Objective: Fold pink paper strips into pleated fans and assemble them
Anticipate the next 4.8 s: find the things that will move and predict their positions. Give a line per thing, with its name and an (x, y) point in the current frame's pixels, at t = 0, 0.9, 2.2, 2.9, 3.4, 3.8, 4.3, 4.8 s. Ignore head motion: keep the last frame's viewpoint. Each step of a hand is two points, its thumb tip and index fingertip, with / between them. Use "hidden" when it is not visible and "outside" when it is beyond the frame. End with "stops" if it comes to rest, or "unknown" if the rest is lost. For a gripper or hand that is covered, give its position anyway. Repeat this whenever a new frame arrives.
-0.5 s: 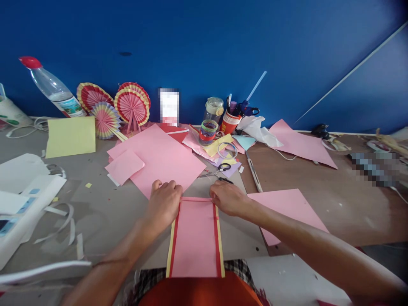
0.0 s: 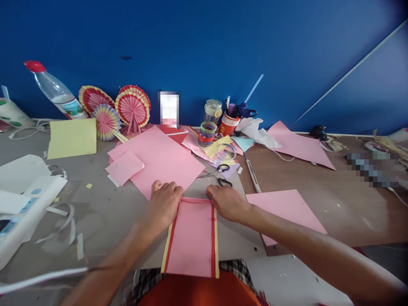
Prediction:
pink paper strip with red and yellow borders: (193, 236) (197, 215) (196, 198) (194, 197) (194, 197) (195, 195) (195, 196) (196, 192)
left hand: (173, 194)/(180, 199) (173, 185)/(179, 189) (175, 221)/(181, 227) (173, 219)/(179, 225) (169, 219)/(178, 224) (169, 223)/(182, 224) (176, 218)/(177, 223) (171, 210)/(177, 215)
right hand: (215, 199)/(211, 197) (218, 184)/(215, 188) (222, 218)/(217, 225) (219, 216)/(218, 219) (218, 215)/(217, 216) (223, 220)/(218, 224) (222, 219)/(220, 223) (223, 209)/(221, 216)

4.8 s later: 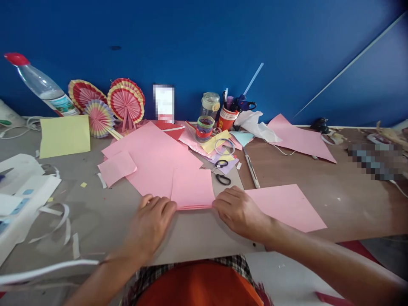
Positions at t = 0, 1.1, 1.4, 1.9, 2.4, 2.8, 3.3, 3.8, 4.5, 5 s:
pink paper strip with red and yellow borders: (193, 190) (194, 227) (194, 229) (194, 230) (196, 230) (196, 230) (196, 230) (197, 232) (191, 174) (191, 196)
left hand: (167, 208)/(173, 213) (170, 194)/(175, 196) (170, 198)/(175, 202) (171, 203)/(175, 205) (175, 192)/(174, 200) (176, 193)/(177, 196) (174, 193)/(178, 197) (173, 195)/(178, 201) (160, 163)/(172, 166) (175, 222)/(183, 225)
right hand: (221, 206)/(219, 213) (216, 191)/(214, 195) (214, 199)/(213, 204) (219, 201)/(210, 197) (213, 192)/(210, 197) (211, 191)/(210, 194) (215, 197)/(210, 196) (211, 195)/(207, 195) (222, 157)/(215, 162) (219, 218)/(215, 221)

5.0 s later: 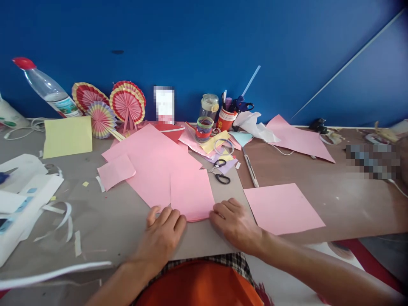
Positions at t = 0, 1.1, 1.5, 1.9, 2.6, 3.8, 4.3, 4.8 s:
pink paper strip with red and yellow borders: (191, 196) (190, 196) (191, 196) (191, 196) (189, 193) (198, 235) stops
left hand: (175, 220)/(183, 224) (173, 215)/(179, 223) (172, 221)/(177, 226) (170, 217)/(176, 224) (169, 213)/(174, 219) (167, 206)/(176, 209) (173, 208)/(176, 214) (170, 213)/(175, 217)
right hand: (218, 216)/(215, 220) (216, 211)/(215, 212) (224, 217)/(218, 219) (222, 212)/(216, 217) (216, 212)/(215, 215) (213, 198)/(213, 201) (216, 203)/(216, 208) (220, 206)/(218, 208)

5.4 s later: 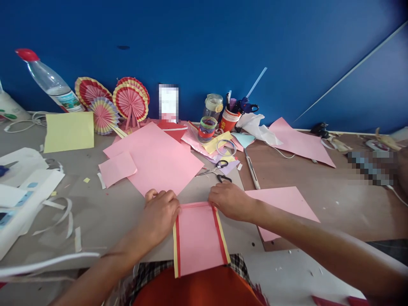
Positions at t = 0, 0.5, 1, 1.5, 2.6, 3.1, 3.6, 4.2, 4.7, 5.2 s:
pink paper strip with red and yellow borders: (200, 238) (199, 238) (199, 242) (200, 229) (193, 192) (193, 192) (192, 191) (192, 190) (191, 190) (194, 187)
left hand: (177, 204)/(178, 214) (174, 203)/(176, 207) (169, 209)/(177, 214) (173, 203)/(175, 210) (178, 210)/(179, 218) (178, 210)/(180, 218) (173, 213)/(181, 216) (169, 212)/(179, 215) (173, 210)/(178, 215) (171, 196)/(174, 203)
right hand: (215, 201)/(216, 204) (213, 202)/(209, 197) (218, 206)/(213, 205) (220, 199)/(217, 207) (220, 208)/(219, 214) (218, 205)/(214, 211) (219, 203)/(217, 206) (220, 203)/(215, 207) (222, 206)/(218, 210) (221, 195)/(220, 198)

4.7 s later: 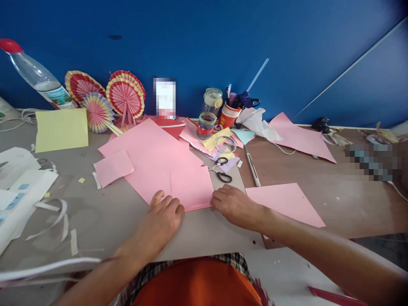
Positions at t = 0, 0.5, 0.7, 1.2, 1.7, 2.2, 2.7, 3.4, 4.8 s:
pink paper strip with red and yellow borders: (191, 189) (194, 186) (203, 222) (197, 223) (200, 229) (200, 229) (200, 229) (201, 233) (191, 151)
left hand: (173, 209)/(178, 215) (170, 196)/(173, 202) (172, 196)/(175, 200) (168, 197)/(175, 203) (173, 213)/(177, 214) (174, 204)/(175, 212) (173, 203)/(174, 207) (171, 205)/(176, 209) (193, 188)/(191, 183)
right hand: (223, 204)/(219, 208) (222, 193)/(221, 196) (234, 192)/(237, 201) (215, 192)/(213, 195) (221, 204)/(218, 207) (213, 196)/(213, 201) (214, 196)/(211, 194) (218, 200)/(214, 199) (216, 169)/(218, 170)

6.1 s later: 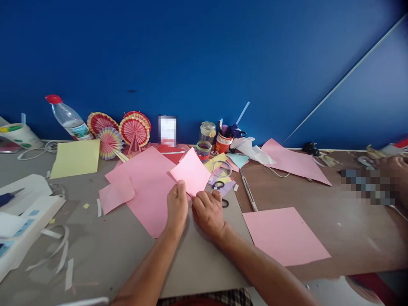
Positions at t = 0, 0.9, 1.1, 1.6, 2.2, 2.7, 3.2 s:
pink paper strip with red and yellow borders: (191, 173) (188, 167) (206, 159) (203, 165) (202, 167) (204, 172) (204, 173)
left hand: (183, 181)/(186, 195) (173, 177)/(174, 173) (208, 194)/(209, 206) (206, 191)/(205, 189) (204, 194)/(204, 195) (207, 199)/(206, 206) (209, 201)/(206, 209)
right hand: (196, 199)/(196, 207) (209, 187)/(210, 188) (217, 180)/(220, 182) (208, 188)/(211, 188) (211, 185)/(211, 188) (218, 178)/(218, 175) (223, 172)/(226, 172)

